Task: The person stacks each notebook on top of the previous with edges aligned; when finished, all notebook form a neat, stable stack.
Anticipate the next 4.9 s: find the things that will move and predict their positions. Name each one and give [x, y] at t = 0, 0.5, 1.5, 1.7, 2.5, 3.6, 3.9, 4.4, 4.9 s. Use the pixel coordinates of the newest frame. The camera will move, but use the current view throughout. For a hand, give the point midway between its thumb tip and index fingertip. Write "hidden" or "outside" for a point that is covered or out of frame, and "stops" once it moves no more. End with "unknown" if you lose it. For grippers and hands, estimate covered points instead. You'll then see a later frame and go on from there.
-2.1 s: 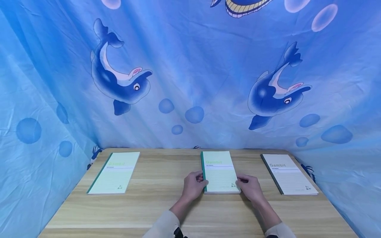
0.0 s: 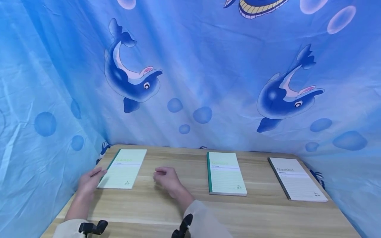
pale green notebook with green spine: [123, 168] [124, 167] [125, 169] [125, 169] [125, 163] [145, 158] [159, 157] [182, 160] [207, 164]
left hand: [96, 169] [97, 172] [98, 173] [99, 173] [99, 168] [121, 164] [134, 163] [161, 168] [187, 171]
right hand: [150, 175] [137, 180] [135, 183] [135, 183] [135, 182] [157, 171] [171, 168] [196, 170] [222, 174]

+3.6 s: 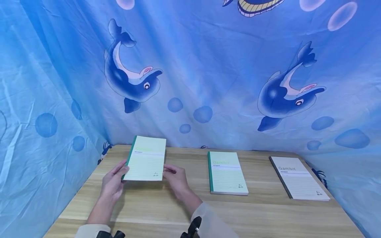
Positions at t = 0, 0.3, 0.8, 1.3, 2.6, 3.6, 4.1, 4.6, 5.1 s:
pale green notebook with green spine: [146, 158] [159, 157] [183, 160] [208, 163] [228, 170] stops
left hand: [122, 164] [134, 163] [161, 168] [187, 171] [208, 178] [207, 178] [208, 178] [208, 178] [214, 169]
right hand: [158, 171] [171, 168] [197, 170] [223, 173] [243, 181] [243, 182] [242, 181] [243, 181] [257, 177]

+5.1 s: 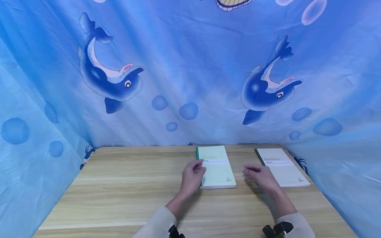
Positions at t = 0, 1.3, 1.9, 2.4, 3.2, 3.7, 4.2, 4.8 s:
light gray notebook with dark spine: [281, 166] [281, 166] [276, 165] [273, 165] [268, 167] [269, 167] [259, 162] [227, 159]
left hand: [201, 165] [265, 184] [265, 183] [265, 182] [261, 183] [259, 182] [245, 176] [211, 176]
right hand: [243, 170] [302, 173] [296, 178] [291, 181] [289, 181] [290, 179] [277, 175] [244, 170]

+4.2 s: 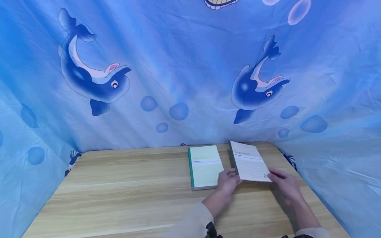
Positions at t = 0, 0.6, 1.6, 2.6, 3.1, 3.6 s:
light gray notebook with dark spine: [250, 161] [218, 160] [206, 165] stops
left hand: [237, 175] [203, 177] [189, 180] stops
right hand: [268, 172] [236, 169] [223, 173] stops

